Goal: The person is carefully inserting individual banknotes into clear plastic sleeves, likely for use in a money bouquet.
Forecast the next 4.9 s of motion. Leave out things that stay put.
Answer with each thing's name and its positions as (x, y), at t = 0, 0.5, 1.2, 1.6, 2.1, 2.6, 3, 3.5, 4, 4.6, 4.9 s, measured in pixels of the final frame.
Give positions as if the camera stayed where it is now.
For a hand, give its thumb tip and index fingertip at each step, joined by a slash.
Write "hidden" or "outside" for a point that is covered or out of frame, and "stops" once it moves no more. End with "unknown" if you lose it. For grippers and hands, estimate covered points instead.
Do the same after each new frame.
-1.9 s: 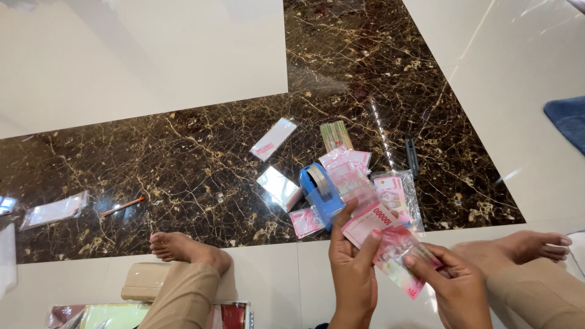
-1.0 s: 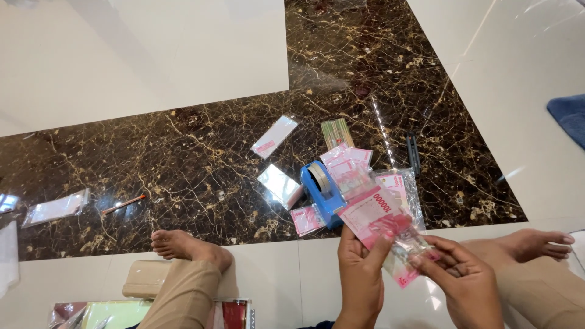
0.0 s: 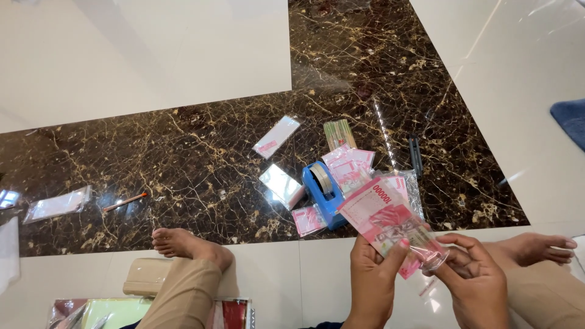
pink banknote in clear sleeve: (388, 227) (390, 226) (380, 223) (378, 223) (393, 228) (413, 230) (422, 231) (423, 231) (437, 233) (403, 233) (386, 231)
left hand: (408, 240)/(399, 223) (411, 242)/(403, 224) (394, 234)/(394, 225) (381, 227)/(384, 215) (392, 230)/(402, 244) (416, 244)/(429, 255) (429, 248)/(432, 238) (424, 249)/(427, 240) (431, 255)/(437, 247) (405, 239)/(410, 243) (397, 234)/(396, 226)
right hand: (427, 257)/(440, 239) (424, 260)/(443, 228) (419, 268)/(435, 226) (442, 257)/(448, 228) (444, 246)/(440, 237) (432, 243)/(438, 231) (440, 241)/(443, 238) (436, 243)/(436, 238) (449, 239)/(449, 242) (476, 239)/(478, 234) (460, 248)/(464, 241)

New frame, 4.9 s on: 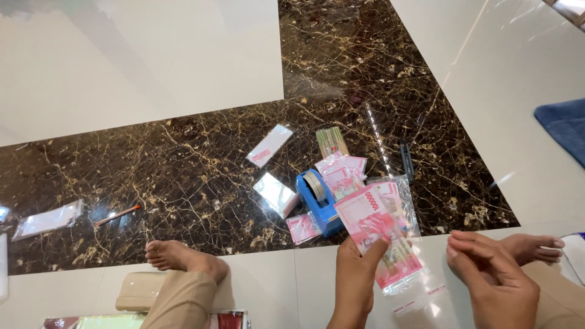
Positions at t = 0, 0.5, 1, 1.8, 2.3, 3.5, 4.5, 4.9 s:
pink banknote in clear sleeve: (378, 237) (328, 219) (326, 217) (338, 218) (336, 223) (387, 211) (342, 186) (342, 186)
left hand: (388, 239)/(387, 232) (343, 224)/(340, 216) (336, 221)/(331, 210) (346, 223)/(341, 211) (342, 223)/(341, 214) (339, 229)/(335, 222) (282, 203)/(278, 210) (281, 205)/(275, 211)
right hand: (449, 251)/(452, 244) (444, 249)/(451, 229) (465, 247)/(471, 243) (450, 221)/(459, 200) (514, 131)/(526, 123) (404, 230)/(405, 217) (394, 225)/(407, 220) (406, 220)/(412, 218)

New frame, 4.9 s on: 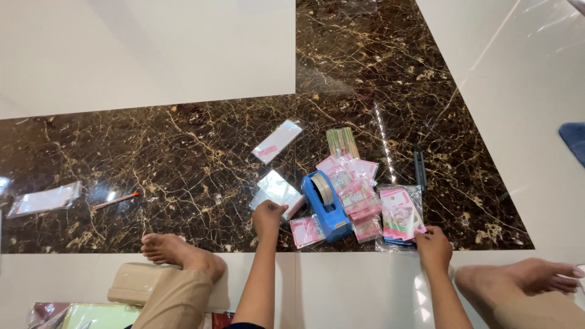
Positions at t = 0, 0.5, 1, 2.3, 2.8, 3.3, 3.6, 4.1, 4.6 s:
pink 100000 banknote: (401, 212) (408, 212) (417, 182) (341, 163) (338, 156) (383, 207) (424, 231) (407, 224) (400, 236)
clear plastic sleeve: (272, 194) (273, 195) (276, 188) (293, 193) (293, 204) (295, 196) (291, 196) (304, 197) (312, 199)
left hand: (288, 205)/(281, 211) (267, 204)/(269, 203) (273, 185)/(266, 184) (278, 211)/(258, 184) (283, 208)/(289, 194) (304, 205)/(294, 186) (320, 203)/(294, 179) (330, 203)/(304, 182) (329, 203)/(307, 184)
right hand: (417, 231)/(424, 229) (429, 225)/(427, 223) (425, 213)/(429, 201) (332, 210)/(342, 167) (325, 210)/(329, 166) (385, 212)/(400, 210) (431, 249)/(470, 223) (434, 242)/(444, 224) (448, 289)/(419, 263)

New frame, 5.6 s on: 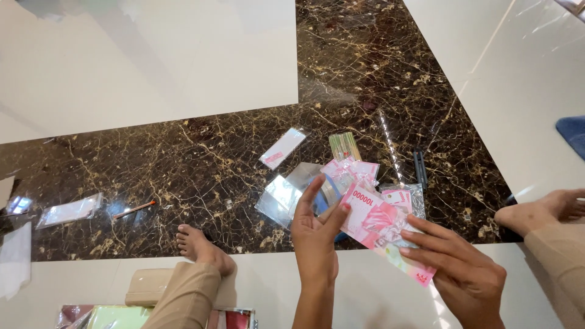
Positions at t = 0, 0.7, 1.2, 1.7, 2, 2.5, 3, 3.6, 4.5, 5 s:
pink 100000 banknote: (388, 228) (380, 218) (378, 216) (369, 211) (370, 209) (377, 214) (372, 214) (368, 211) (360, 211) (361, 211)
clear plastic sleeve: (313, 189) (304, 187) (314, 187) (334, 184) (330, 171) (346, 180) (335, 184) (343, 191) (352, 207) (354, 208)
left hand: (345, 207)/(319, 179) (341, 207)/(313, 179) (348, 208)/(319, 181) (360, 210)/(295, 181) (372, 214)/(298, 188) (380, 216)/(350, 193) (365, 211)/(358, 197) (374, 213)/(367, 203) (358, 209)/(365, 201) (355, 208)/(353, 193)
right hand: (421, 255)/(403, 250) (428, 235)/(414, 223) (402, 239)/(406, 227) (393, 238)/(400, 228) (392, 237)/(400, 230) (397, 234)/(398, 222) (395, 240)/(402, 230) (400, 237)/(404, 227) (408, 240)/(404, 222) (401, 244)/(404, 219)

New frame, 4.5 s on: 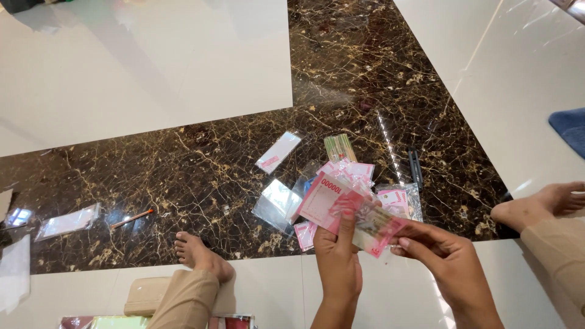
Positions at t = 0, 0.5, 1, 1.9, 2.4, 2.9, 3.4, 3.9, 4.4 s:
pink 100000 banknote: (352, 214) (353, 215) (353, 217) (359, 219) (361, 216) (337, 201) (399, 204) (394, 210) (394, 210)
clear plastic sleeve: (344, 210) (346, 212) (349, 216) (359, 221) (363, 219) (340, 204) (399, 206) (394, 211) (394, 211)
left hand: (349, 212)/(357, 204) (346, 212)/(345, 196) (348, 215)/(348, 200) (363, 218)/(384, 209) (371, 220)/(391, 215) (343, 204)/(351, 202) (299, 222)/(298, 219) (288, 228)/(262, 222) (267, 215)/(271, 214)
right hand: (401, 242)/(396, 224) (393, 246)/(396, 221) (391, 243)/(394, 220) (392, 251)/(399, 229) (394, 248)/(401, 234) (394, 242)/(386, 210) (419, 231)/(422, 221) (382, 238)/(387, 223) (395, 235)/(399, 221)

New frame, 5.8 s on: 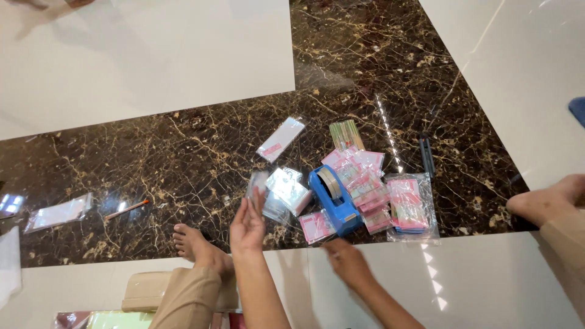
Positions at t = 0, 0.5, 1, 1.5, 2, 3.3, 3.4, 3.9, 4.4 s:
pink 100000 banknote: (407, 203) (409, 207) (399, 176) (359, 184) stops
clear plastic sleeve: (407, 205) (409, 209) (400, 178) (359, 185) stops
clear plastic sleeve: (257, 190) (248, 179) (258, 189) (280, 186) (285, 185) stops
pink 100000 banknote: hidden hidden hidden (402, 204) (399, 206) (431, 168) (432, 167) stops
left hand: (247, 203)/(247, 196) (201, 219)/(195, 218) (201, 215)/(199, 218) (278, 193)/(269, 179) (287, 191)/(279, 177) (288, 191)/(281, 177) (289, 191)/(282, 177) stops
right hand: (331, 253)/(324, 246) (420, 234)/(436, 226) (422, 200)/(425, 194) (400, 234)/(405, 216) (413, 230)/(408, 220) (455, 188)/(463, 176) (456, 187)/(463, 175) (456, 185)/(463, 174) (459, 184)/(468, 173)

